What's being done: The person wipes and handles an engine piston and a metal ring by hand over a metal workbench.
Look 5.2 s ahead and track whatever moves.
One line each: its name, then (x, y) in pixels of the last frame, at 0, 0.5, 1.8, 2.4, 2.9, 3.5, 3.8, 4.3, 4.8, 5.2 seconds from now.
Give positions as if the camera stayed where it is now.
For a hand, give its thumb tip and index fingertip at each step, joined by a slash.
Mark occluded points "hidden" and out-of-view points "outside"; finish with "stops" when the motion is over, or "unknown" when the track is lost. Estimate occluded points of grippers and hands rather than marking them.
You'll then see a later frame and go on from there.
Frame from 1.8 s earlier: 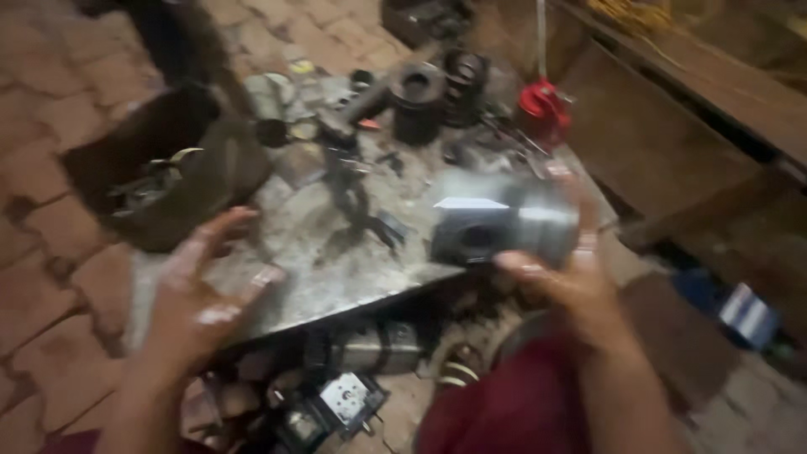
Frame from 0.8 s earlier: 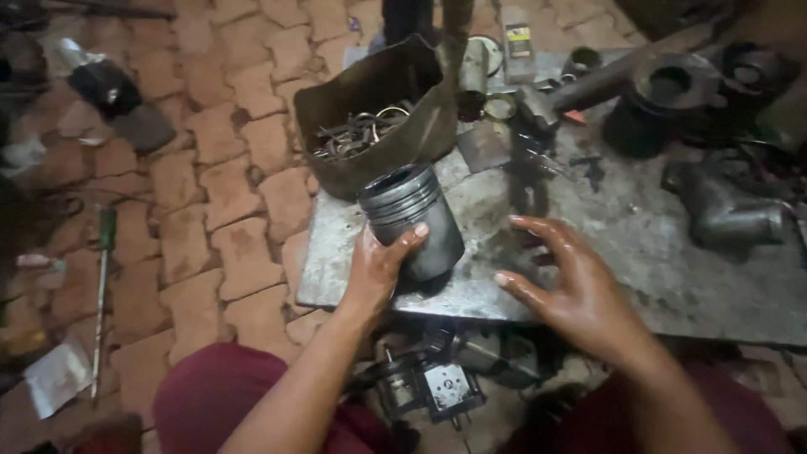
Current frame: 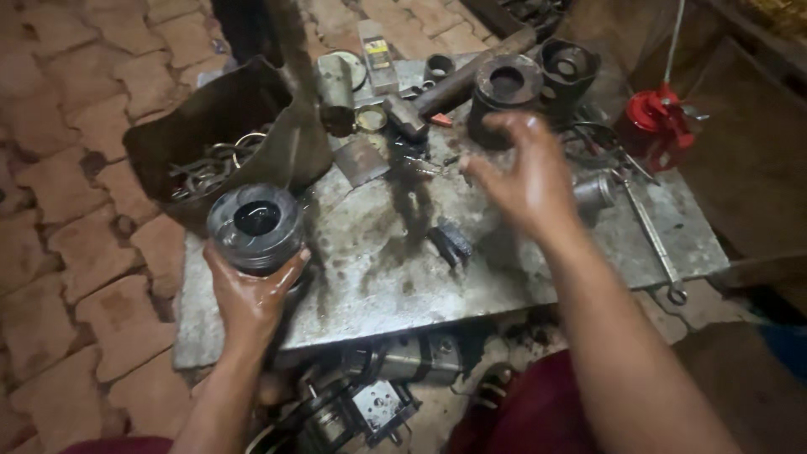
shiny clean piston: (257, 233) (252, 255) (259, 252) stops
dark carbon-crusted piston: (504, 97) (510, 103) (389, 318) (393, 309) (395, 310) stops
left hand: (305, 256)/(229, 229) (300, 281)/(220, 248) (417, 356)/(353, 257) (405, 350)/(361, 259) (394, 349)/(370, 276) (399, 348)/(371, 280) (393, 358)/(369, 283) (394, 349)/(369, 287) (401, 348)/(358, 290) (388, 343)/(380, 297)
right hand: (468, 166)/(492, 125) (484, 130)/(524, 92) (429, 354)/(411, 287) (400, 361)/(411, 269) (405, 352)/(413, 276) (411, 357)/(416, 277) (409, 352)/(414, 281) (412, 351)/(423, 287) (406, 343)/(423, 292) (405, 347)/(413, 290)

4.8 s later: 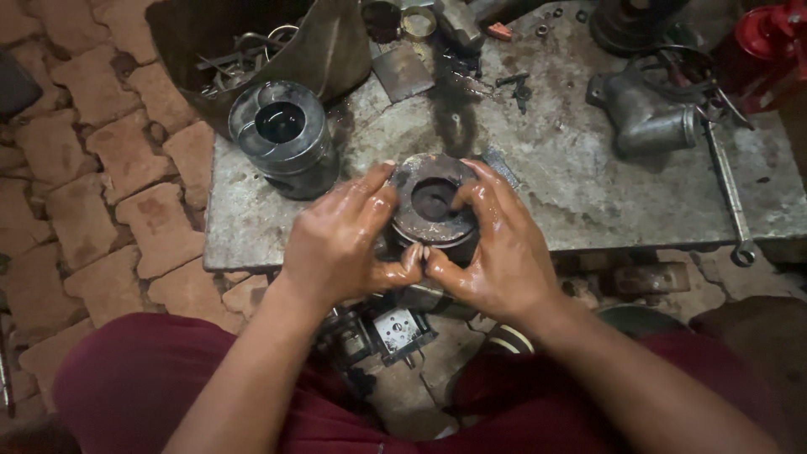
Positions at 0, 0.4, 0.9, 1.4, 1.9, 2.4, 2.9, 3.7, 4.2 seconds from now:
dark carbon-crusted piston: (435, 203) (433, 202) (433, 206) (464, 212) (466, 210) (468, 211) (472, 202) (467, 206) (463, 200)
thin metal piston ring: (435, 206) (433, 205) (431, 208) (463, 214) (464, 212) (467, 213) (471, 205) (467, 209) (463, 205)
left hand: (428, 258)/(390, 189) (416, 250)/(413, 198) (423, 257)/(381, 156) (462, 262)/(423, 165) (458, 262)/(432, 174) (455, 260)/(433, 200) (454, 253)/(438, 200) (442, 256)/(453, 208) (443, 264)/(453, 212)
right hand: (434, 254)/(461, 201) (433, 257)/(451, 197) (439, 267)/(456, 162) (468, 280)/(488, 165) (471, 271)/(487, 177) (462, 262)/(493, 201) (473, 253)/(487, 210) (460, 259)/(468, 218) (463, 257)/(469, 216)

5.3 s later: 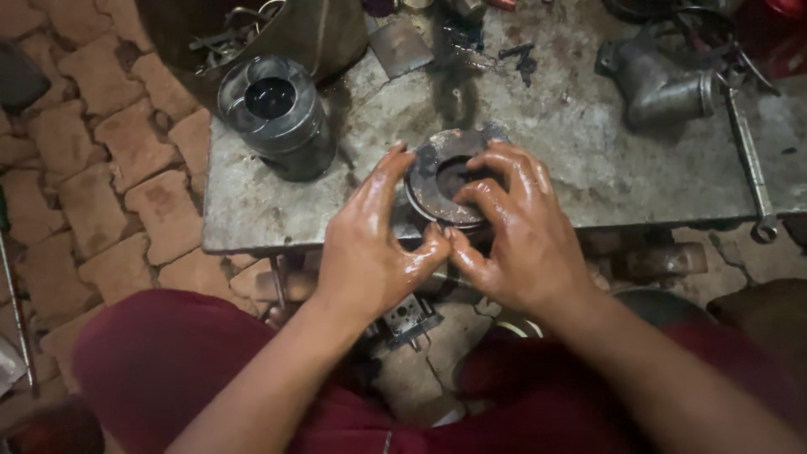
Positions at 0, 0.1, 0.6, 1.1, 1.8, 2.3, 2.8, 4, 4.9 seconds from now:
dark carbon-crusted piston: (451, 179) (452, 182) (453, 178) (459, 180) (463, 184) (472, 176) (462, 171) (457, 183) (457, 183)
thin metal piston ring: (450, 183) (450, 186) (453, 182) (460, 182) (464, 187) (470, 178) (456, 169) (453, 178) (454, 177)
left hand: (441, 231)/(408, 154) (439, 231)/(422, 161) (442, 224)/(434, 173) (441, 227)/(431, 172) (447, 233)/(443, 180) (443, 206)/(443, 161) (417, 167)/(402, 153) (432, 137)/(426, 134) (429, 136)/(419, 129)
right hand: (454, 239)/(463, 200) (454, 243)/(460, 197) (451, 239)/(455, 197) (454, 237)/(459, 199) (458, 233)/(465, 196) (464, 231)/(473, 194) (451, 231)/(469, 175) (449, 114)/(464, 108) (446, 97)/(467, 110)

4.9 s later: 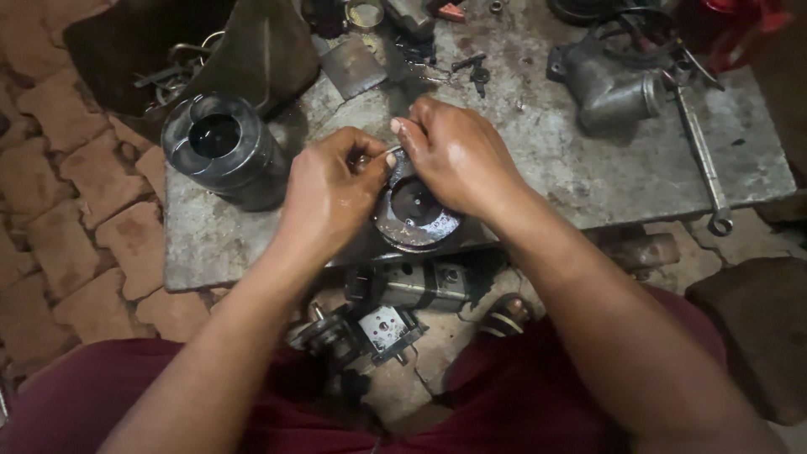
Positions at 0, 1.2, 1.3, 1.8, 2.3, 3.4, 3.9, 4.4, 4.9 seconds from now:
dark carbon-crusted piston: (417, 206) (422, 196) (421, 192) (420, 197) (418, 197) (420, 198) (422, 193) (419, 191) (426, 191)
thin metal piston ring: (415, 198) (424, 193) (423, 190) (416, 195) (417, 196) (429, 202) (424, 216) (406, 249) (378, 269)
left hand: (386, 160)/(377, 154) (465, 245)/(368, 109) (458, 240)/(362, 115) (453, 243)/(363, 123) (453, 245)/(362, 126) (450, 259)/(346, 135) (442, 246)/(337, 147) (440, 251)/(331, 148) (439, 257)/(389, 169)
right hand: (399, 122)/(423, 132) (426, 140)/(441, 154) (428, 139)/(442, 152) (431, 148)/(448, 157) (407, 157)/(438, 141) (451, 169)/(459, 152) (466, 180)/(476, 161) (464, 255)/(474, 228) (418, 302)/(418, 290)

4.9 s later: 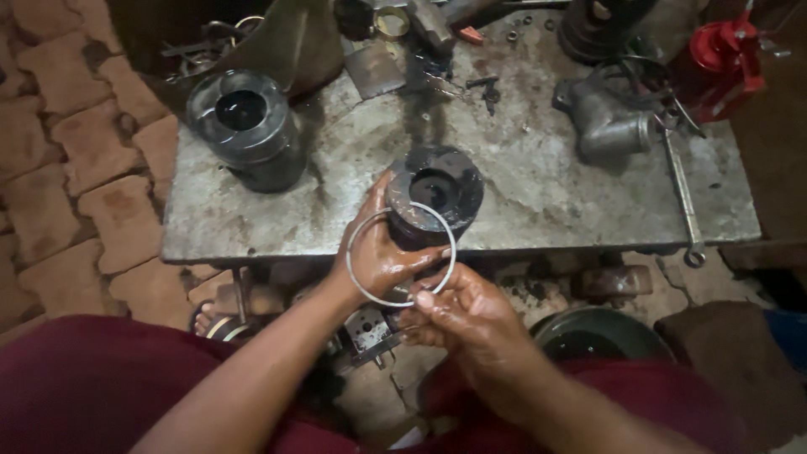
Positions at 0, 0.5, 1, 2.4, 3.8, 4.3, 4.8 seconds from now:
dark carbon-crusted piston: (434, 195) (435, 198) (454, 197) (435, 173) (443, 188) (441, 197) (450, 201)
thin metal piston ring: (401, 255) (427, 251) (498, 219) (463, 365) (641, 170) stops
left hand: (442, 258)/(402, 170) (452, 259)/(401, 167) (458, 262)/(416, 153) (460, 224)/(411, 149) (467, 234)/(434, 171) (465, 238)/(416, 176) (462, 249)/(413, 174)
right hand: (424, 296)/(422, 286) (464, 278)/(463, 272) (527, 188)/(518, 191) (487, 327)/(493, 321) (476, 220)/(482, 151) (463, 216)/(471, 160) (453, 222)/(480, 154)

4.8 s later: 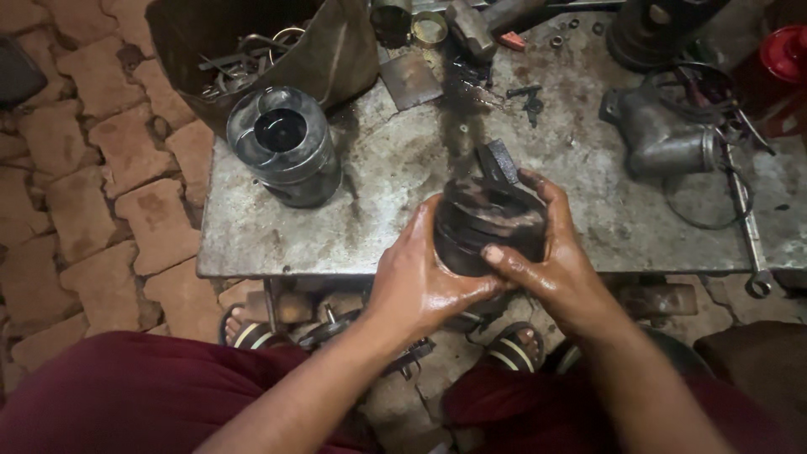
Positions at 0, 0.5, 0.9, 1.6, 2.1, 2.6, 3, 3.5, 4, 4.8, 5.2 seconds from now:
dark carbon-crusted piston: (489, 228) (492, 227) (470, 229) (475, 245) (474, 226) (475, 238) (464, 233) (457, 227) (461, 225) (469, 232) (464, 238)
left hand: (503, 284)/(449, 196) (501, 295)/(452, 192) (468, 285)/(453, 183) (468, 313)/(445, 184) (485, 287)/(423, 192) (478, 297)/(439, 176) (455, 282)/(448, 179) (448, 265)/(441, 192) (446, 262)/(446, 198) (457, 278)/(449, 209) (431, 283)/(441, 227)
right hand: (494, 253)/(522, 176) (501, 264)/(539, 179) (486, 264)/(516, 173) (478, 294)/(496, 190) (483, 264)/(506, 197) (486, 276)/(492, 206) (475, 269)/(475, 206) (457, 268)/(472, 209) (460, 268)/(478, 210) (477, 267)/(486, 222) (461, 292)/(481, 237)

